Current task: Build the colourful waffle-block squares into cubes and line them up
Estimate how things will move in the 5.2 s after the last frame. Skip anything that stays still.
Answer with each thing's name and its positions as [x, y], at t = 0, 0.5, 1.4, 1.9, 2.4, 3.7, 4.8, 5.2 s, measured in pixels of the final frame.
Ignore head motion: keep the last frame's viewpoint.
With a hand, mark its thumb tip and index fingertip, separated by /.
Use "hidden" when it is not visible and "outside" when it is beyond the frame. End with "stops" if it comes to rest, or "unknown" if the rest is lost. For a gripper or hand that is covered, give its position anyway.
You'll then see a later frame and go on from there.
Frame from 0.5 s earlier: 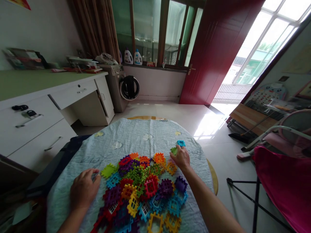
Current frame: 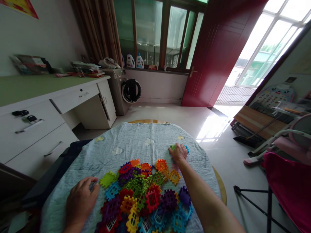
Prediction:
left hand: [96, 184]/[96, 181] [96, 184]/[96, 181] [96, 184]/[96, 181] [96, 184]/[96, 181] [96, 184]/[96, 181] [96, 184]/[96, 180] [123, 203]/[122, 190] [124, 202]/[124, 191]
right hand: [170, 148]/[176, 148] [183, 147]/[187, 144] [182, 149]/[185, 145] [173, 149]/[174, 142] [173, 151]/[171, 147] [183, 151]/[186, 143] [144, 201]/[145, 177] [153, 197]/[150, 195]

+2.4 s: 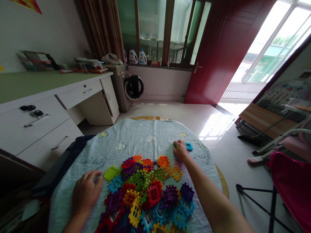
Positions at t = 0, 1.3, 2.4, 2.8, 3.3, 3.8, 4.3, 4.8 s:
red open-frame waffle square: [155, 192] [155, 192] hidden hidden hidden [167, 194] [168, 193] [171, 191]
left hand: [100, 177]/[100, 174] [99, 178]/[100, 174] [125, 196]/[125, 184] [126, 196]/[126, 185] [120, 193]/[120, 183] [116, 198]/[116, 185] [114, 198]/[112, 186] [106, 195]/[106, 185]
right hand: [175, 147]/[173, 144] [185, 148]/[189, 140] [146, 196]/[147, 172] [154, 192]/[152, 189] [165, 187]/[162, 184] [172, 192]/[171, 184] [172, 191]/[168, 184] [177, 187]/[176, 187]

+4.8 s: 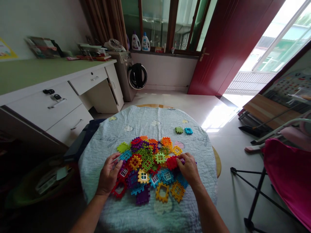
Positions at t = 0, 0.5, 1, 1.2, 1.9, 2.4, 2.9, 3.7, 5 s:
red open-frame waffle square: [172, 162] [174, 161] [187, 151] [187, 151] [187, 152] [188, 153] [189, 154] [189, 153] [170, 128]
red waffle-block square: hidden [172, 165] [172, 165] [172, 165] [172, 165] [172, 164] [196, 149] [189, 152] [170, 127]
left hand: [121, 161]/[120, 155] [123, 162]/[121, 156] [123, 163]/[122, 156] [125, 163]/[125, 158] [127, 164]/[126, 158] [126, 157]/[126, 154] [120, 159]/[122, 155] [123, 160]/[123, 157] [121, 160]/[121, 158]
right hand: [177, 159]/[177, 160] [178, 154]/[176, 157] [192, 147]/[192, 149] [190, 148]/[189, 147] [188, 153]/[185, 152] [177, 163]/[176, 154] [195, 148]/[196, 144] [187, 156]/[186, 147] [170, 132]/[168, 123]

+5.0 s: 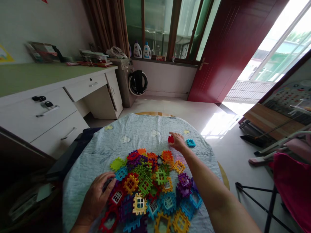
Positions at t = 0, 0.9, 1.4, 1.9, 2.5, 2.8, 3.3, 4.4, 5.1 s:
left hand: [114, 181]/[114, 177] [115, 181]/[114, 177] [115, 181]/[114, 178] [115, 181]/[114, 178] [115, 181]/[115, 178] [115, 180]/[115, 178] [115, 180]/[115, 179] [129, 179]/[130, 173] [147, 170]/[151, 168]
right hand: [171, 144]/[169, 134] [171, 146]/[167, 137] [185, 144]/[183, 134] [182, 145]/[177, 136] [176, 161]/[174, 154] [167, 162]/[166, 151] [173, 162]/[170, 162] [162, 186]/[154, 183] [171, 161]/[168, 153]

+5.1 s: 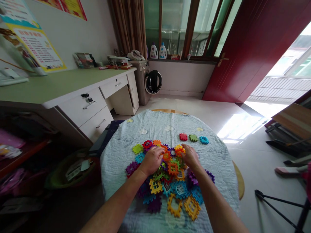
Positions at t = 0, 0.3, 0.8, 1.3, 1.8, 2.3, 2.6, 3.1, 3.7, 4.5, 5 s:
orange waffle-block square: [166, 155] [166, 155] [171, 163] [176, 168] [171, 142] [177, 136] stops
orange waffle-block square: [173, 168] [173, 168] [174, 169] [176, 170] [172, 143] [177, 137] stops
left hand: [162, 156]/[166, 156] [160, 158]/[163, 155] [174, 173]/[176, 158] [176, 177]/[176, 167] [172, 148]/[173, 139] [175, 140]/[177, 133] [175, 140]/[177, 134] [175, 139]/[174, 136] [175, 141]/[175, 136] [156, 145]/[155, 139] [154, 150]/[152, 150]
right hand: [184, 153]/[181, 146] [183, 152]/[181, 151] [183, 164]/[180, 157] [207, 155]/[206, 153] [204, 154]/[205, 151] [201, 153]/[202, 148] [198, 152]/[202, 147] stops

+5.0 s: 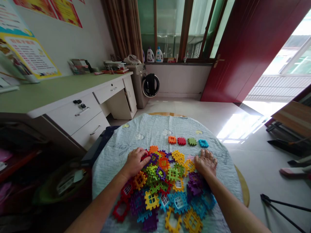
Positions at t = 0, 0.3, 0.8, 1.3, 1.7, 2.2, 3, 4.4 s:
yellow waffle-block square: [178, 157] [178, 157] [178, 157] [178, 157] [178, 157] [180, 158] [181, 158] [149, 144]
left hand: [150, 158]/[148, 157] [171, 144]/[171, 136] [175, 146]/[173, 140] [173, 145]/[172, 130] [151, 164]/[152, 163] [178, 157]/[179, 152] [179, 161]/[181, 156] [146, 149]/[151, 143]

